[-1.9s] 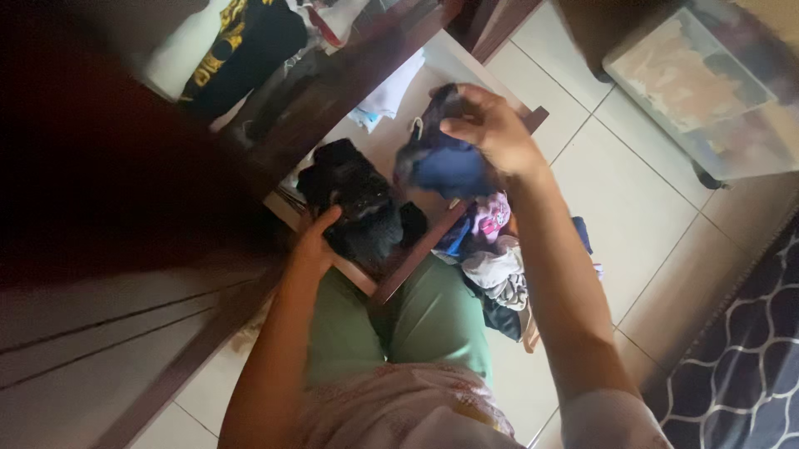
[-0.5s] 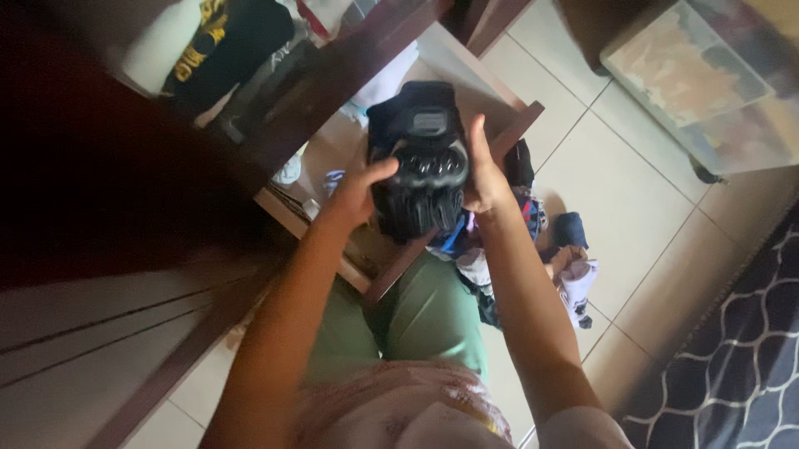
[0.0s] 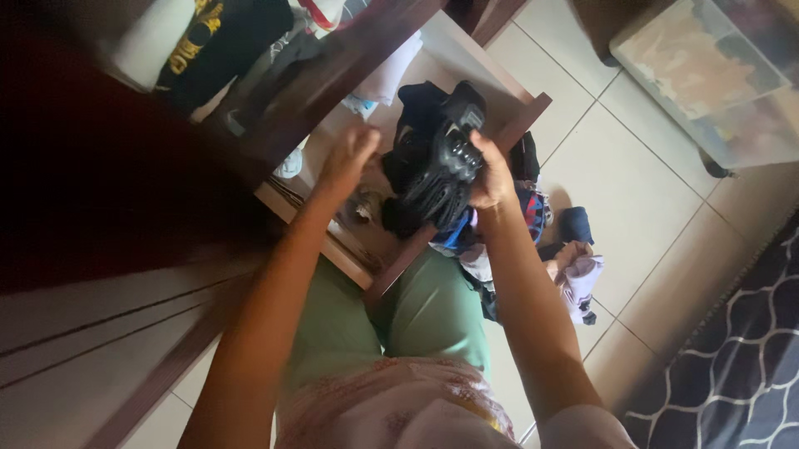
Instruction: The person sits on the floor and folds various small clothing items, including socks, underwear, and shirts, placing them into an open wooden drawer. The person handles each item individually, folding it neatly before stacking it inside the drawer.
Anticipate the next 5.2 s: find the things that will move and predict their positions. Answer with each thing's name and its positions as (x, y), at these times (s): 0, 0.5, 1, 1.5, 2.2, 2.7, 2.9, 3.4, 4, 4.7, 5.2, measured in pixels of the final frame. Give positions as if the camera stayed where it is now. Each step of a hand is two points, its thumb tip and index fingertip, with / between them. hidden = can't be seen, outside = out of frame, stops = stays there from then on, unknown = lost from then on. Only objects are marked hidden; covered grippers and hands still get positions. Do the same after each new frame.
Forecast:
stack of black motorcycle gloves: (434, 160) (448, 152) (464, 141) (479, 167) (529, 174) (494, 174) (479, 169) (458, 181) (439, 261) (428, 216) (445, 217)
left hand: (371, 134)/(368, 134) (374, 202)/(358, 196) (453, 260)/(457, 239) (450, 249)/(461, 216) (399, 105)/(424, 95) (406, 110)/(426, 96) (425, 135)/(434, 113) (411, 141)/(434, 133) (415, 270)/(410, 221) (411, 229)/(394, 187) (429, 243)/(394, 194)
right hand: (477, 133)/(456, 130) (494, 126)/(467, 127) (517, 116)/(485, 114) (538, 136)/(509, 136) (599, 152)/(563, 144) (552, 151)/(515, 144) (540, 140)/(508, 135) (521, 155)/(492, 154) (487, 231)/(464, 217) (498, 212)/(479, 186) (521, 197)/(491, 185)

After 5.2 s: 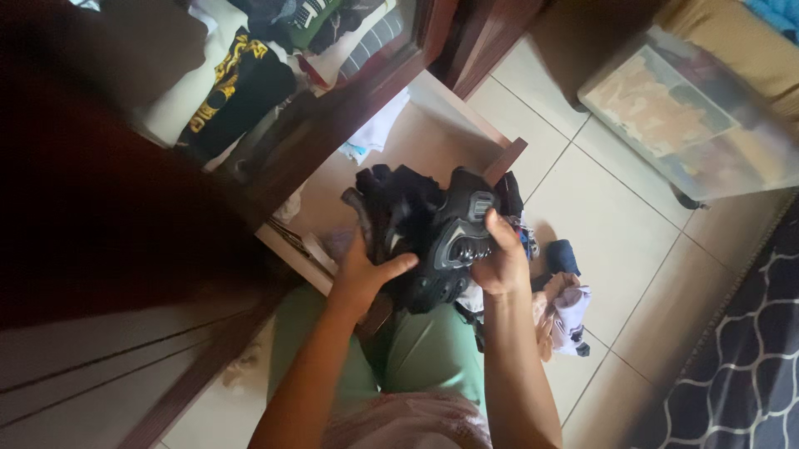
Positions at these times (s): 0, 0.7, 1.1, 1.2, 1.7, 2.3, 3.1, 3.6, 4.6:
stack of black motorcycle gloves: (427, 237) (415, 238) (383, 220) (371, 215) (351, 197) (331, 180) (315, 184) (339, 188) (339, 188)
rolled black sock: (391, 256) (391, 256) (391, 256) (391, 256) (391, 256) (391, 256) (391, 256) (391, 256) (412, 253)
left hand: (413, 261)/(380, 219) (411, 260)/(382, 206) (377, 241)/(356, 207) (367, 235)/(343, 207) (335, 242)/(342, 203) (309, 177)/(289, 171) (297, 196)/(292, 197) (286, 222)/(301, 209) (402, 274)/(404, 227)
right hand: (493, 215)/(467, 206) (472, 210)/(446, 195) (410, 196)/(404, 175) (395, 189)/(386, 169) (365, 163)/(357, 159) (337, 148)/(342, 134) (318, 152)/(320, 146) (383, 164)/(362, 158) (526, 283)/(483, 256)

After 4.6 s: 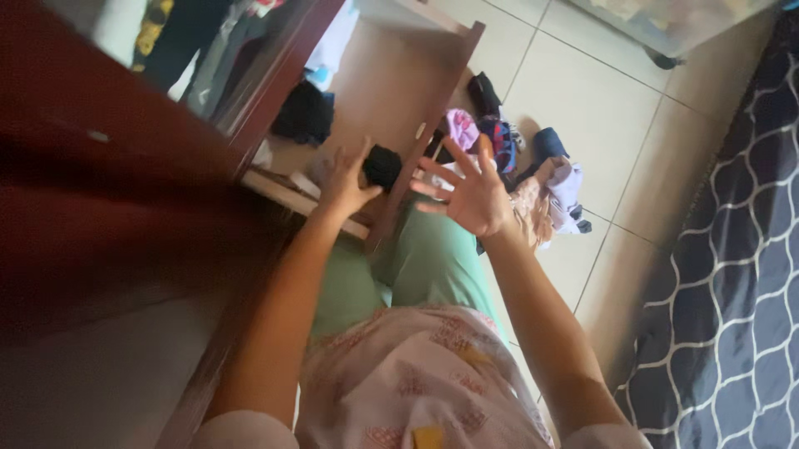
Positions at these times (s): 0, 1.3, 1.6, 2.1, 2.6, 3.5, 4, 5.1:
rolled black sock: (382, 166) (305, 156) stops
white rolled socks: hidden (447, 185) (447, 185) (438, 194) (475, 162) (341, 137) (261, 138) (280, 157)
left hand: (377, 189)/(365, 140) (383, 134)/(375, 113) (410, 142)/(441, 142) (395, 152)/(426, 153) (436, 160)/(438, 152) (334, 146)/(333, 125) (303, 175)/(299, 147) (340, 124)/(384, 110)
right hand: (489, 146)/(445, 138) (545, 149)/(502, 133) (558, 160)/(523, 145) (445, 195)/(446, 190) (507, 157)/(483, 142) (450, 111)/(408, 109) (396, 108)/(351, 107) (469, 120)/(425, 107)

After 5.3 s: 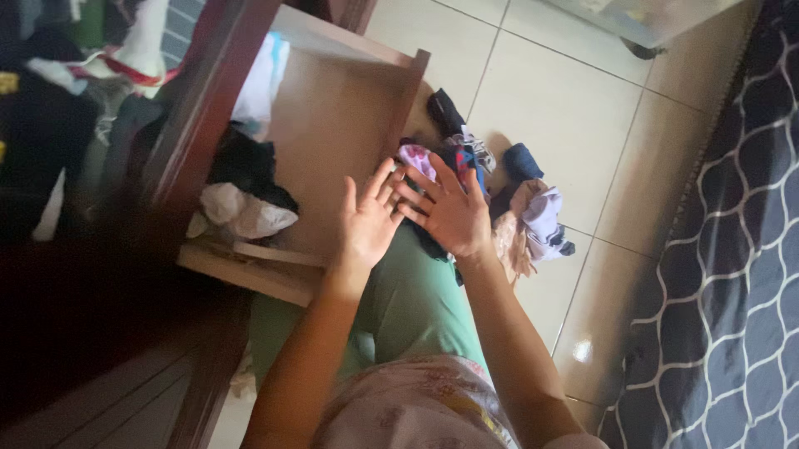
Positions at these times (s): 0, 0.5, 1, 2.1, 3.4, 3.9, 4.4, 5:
pink rolled socks: (417, 161) (415, 173) (431, 172) (330, 173) (349, 182) stops
left hand: (346, 179)/(390, 161) (409, 175)/(417, 164) (401, 173)/(438, 172) (266, 188)/(322, 179) (299, 242)/(341, 213) (342, 256)/(380, 224) (350, 239)/(387, 212) (344, 215)/(385, 190)
right hand: (476, 171)/(432, 154) (521, 175)/(487, 161) (522, 183)/(485, 168) (417, 149)/(375, 139) (445, 202)/(399, 188) (496, 221)/(450, 206) (479, 206)/(432, 201) (498, 188)/(448, 182)

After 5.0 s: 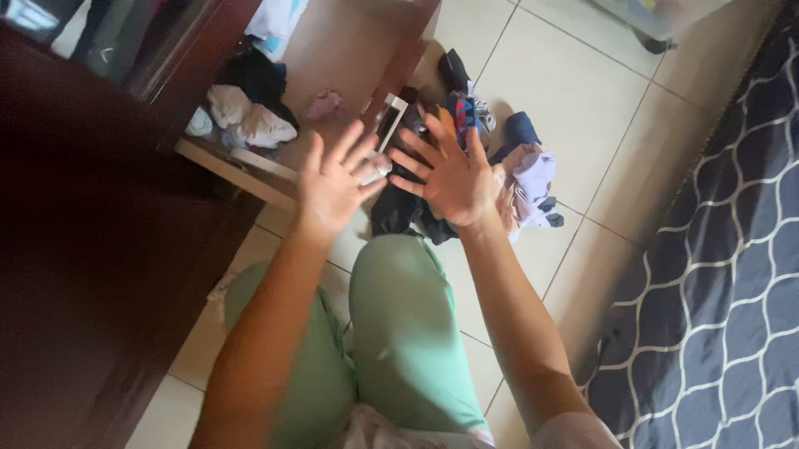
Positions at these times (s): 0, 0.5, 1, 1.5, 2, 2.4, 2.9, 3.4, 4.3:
bundle of striped and black socks: (454, 217) (454, 217) (454, 217) (454, 217) (454, 217) (450, 222) (447, 223) (422, 213) (393, 242)
left hand: (310, 134)/(359, 122) (375, 177)/(411, 174) (430, 235)/(453, 237) (379, 230)/(394, 232) (417, 244)/(400, 215) (401, 254)/(407, 238) (423, 236)/(413, 212) (403, 222)/(393, 195) (378, 248)/(374, 226)
right hand: (477, 128)/(426, 116) (516, 194)/(476, 175) (539, 263)/(511, 244) (535, 251)/(504, 230) (506, 233)/(489, 211) (488, 225)/(473, 210) (495, 223)/(463, 211) (488, 204)/(442, 193) (470, 218)/(425, 202)

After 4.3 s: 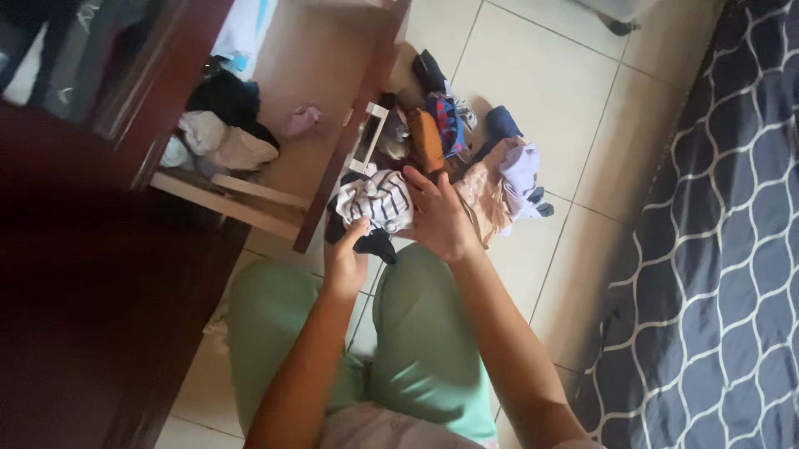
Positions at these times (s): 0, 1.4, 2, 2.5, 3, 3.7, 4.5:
pink rolled socks: (301, 121) (301, 121) (266, 117) (225, 99) (187, 76) (170, 67) (170, 67)
bundle of striped and black socks: (373, 206) (216, 118) (199, 106) (207, 114) (180, 99) (186, 105) (182, 107)
left hand: (363, 221)/(358, 201) (219, 144)/(191, 141) (203, 122)/(175, 119) (193, 132)/(193, 134) (168, 122)/(169, 123) (204, 141)/(197, 150) (247, 137)/(254, 115)
right hand: (446, 174)/(404, 170) (302, 89)/(296, 84) (277, 83)/(274, 95) (261, 80)/(228, 88) (252, 81)/(226, 83) (306, 104)/(287, 107) (297, 98)/(267, 104)

